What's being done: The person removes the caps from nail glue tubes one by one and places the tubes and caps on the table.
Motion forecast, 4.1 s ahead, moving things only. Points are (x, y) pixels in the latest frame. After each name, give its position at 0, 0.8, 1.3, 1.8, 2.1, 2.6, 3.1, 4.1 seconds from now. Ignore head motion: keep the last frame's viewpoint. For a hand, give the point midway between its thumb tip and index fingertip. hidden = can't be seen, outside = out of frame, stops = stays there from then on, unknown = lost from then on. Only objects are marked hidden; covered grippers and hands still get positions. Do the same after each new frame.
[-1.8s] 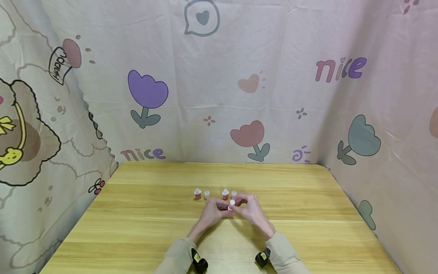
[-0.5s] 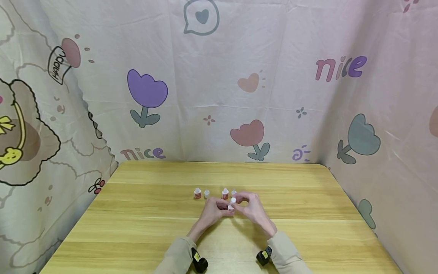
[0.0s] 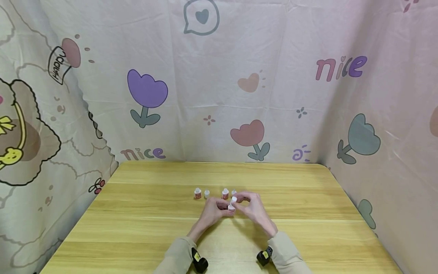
white glue cap with brush: (234, 199) (236, 198) (238, 196) (243, 195) (245, 194) (248, 195) stops
right hand: (228, 203) (231, 200) (234, 199) (239, 197) (242, 197) (246, 197) stops

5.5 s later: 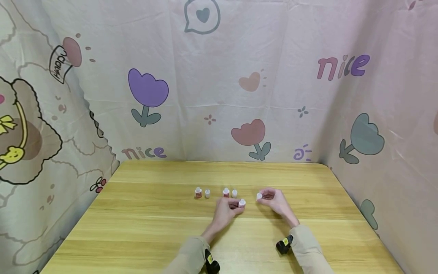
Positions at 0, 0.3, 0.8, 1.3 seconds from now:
small pink and white nail glue bottle: (242, 204) (245, 203) (250, 201) (251, 197)
left hand: (241, 208) (244, 207) (248, 204) (250, 200)

